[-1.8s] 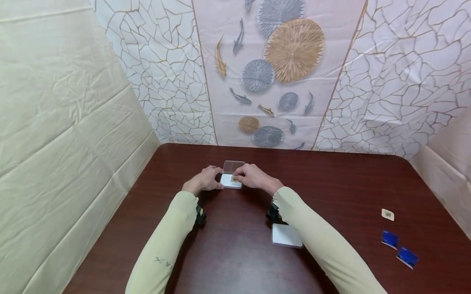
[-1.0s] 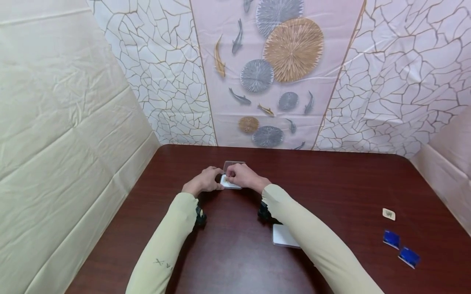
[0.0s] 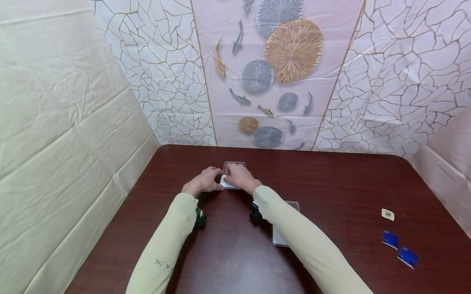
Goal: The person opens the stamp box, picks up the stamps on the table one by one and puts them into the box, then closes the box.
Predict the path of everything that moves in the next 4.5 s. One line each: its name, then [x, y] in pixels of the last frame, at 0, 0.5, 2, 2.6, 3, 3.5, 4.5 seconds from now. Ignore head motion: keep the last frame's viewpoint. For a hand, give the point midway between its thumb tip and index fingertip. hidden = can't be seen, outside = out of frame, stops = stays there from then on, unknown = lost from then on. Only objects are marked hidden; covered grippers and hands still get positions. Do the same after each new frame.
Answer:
right hand: [232, 177] [236, 176] [260, 176] [272, 177] [285, 177] [302, 179] [346, 187]

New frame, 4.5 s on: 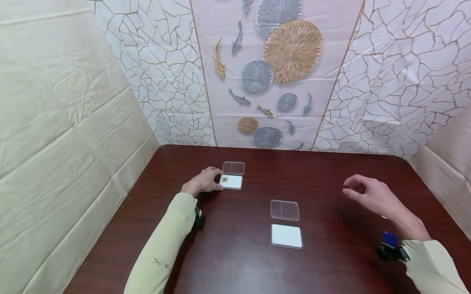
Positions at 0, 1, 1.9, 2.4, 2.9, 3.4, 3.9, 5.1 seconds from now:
small beige stamp: [385, 216] [385, 216] [385, 214] [385, 214] [385, 215] [379, 213] [367, 208] [336, 199]
right hand: [345, 188] [379, 201] [385, 210] [386, 211] [385, 212] [379, 210] [367, 205] [338, 195]

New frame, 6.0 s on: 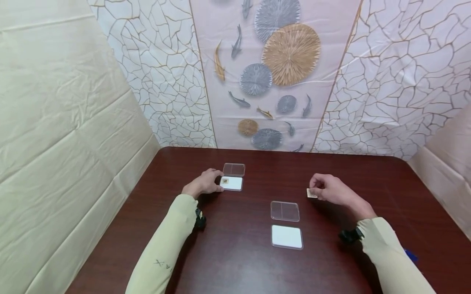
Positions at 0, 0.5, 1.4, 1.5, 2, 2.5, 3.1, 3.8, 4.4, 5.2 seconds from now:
small beige stamp: [312, 193] [296, 191] [273, 187] [270, 187] [259, 185] [248, 184] [240, 182] [235, 181] stops
right hand: [315, 190] [300, 188] [276, 185] [274, 184] [264, 183] [253, 182] [245, 180] [241, 179] [241, 179] [252, 176]

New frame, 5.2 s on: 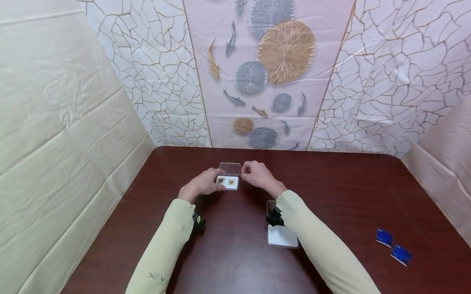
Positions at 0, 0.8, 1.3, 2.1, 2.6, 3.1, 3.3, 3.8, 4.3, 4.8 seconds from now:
left hand: [230, 180] [244, 179] [254, 185] [268, 199] [273, 213] [277, 227] [277, 229] [277, 232] stops
right hand: [248, 175] [262, 178] [273, 186] [304, 195] [324, 200] [347, 210] [354, 215] [376, 226] [384, 231] [385, 232]

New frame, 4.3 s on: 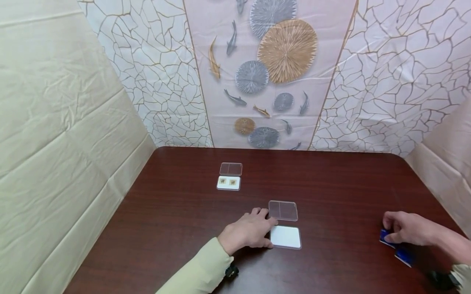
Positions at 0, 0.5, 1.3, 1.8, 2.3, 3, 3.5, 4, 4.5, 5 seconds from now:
blue stamp: [388, 238] [388, 237] [388, 237] [381, 232] [367, 228] [340, 223] [322, 224] [306, 227] [291, 230] [282, 234]
right hand: [388, 232] [389, 232] [393, 230] [384, 226] [367, 222] [340, 217] [323, 217] [309, 219] [294, 222] [287, 226]

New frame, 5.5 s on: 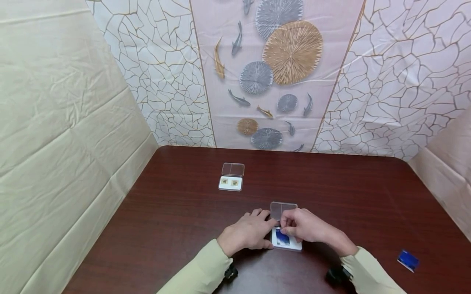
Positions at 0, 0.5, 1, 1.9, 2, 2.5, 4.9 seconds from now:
right hand: [286, 229] [285, 227] [285, 227] [305, 227] [308, 227] [324, 226] unknown

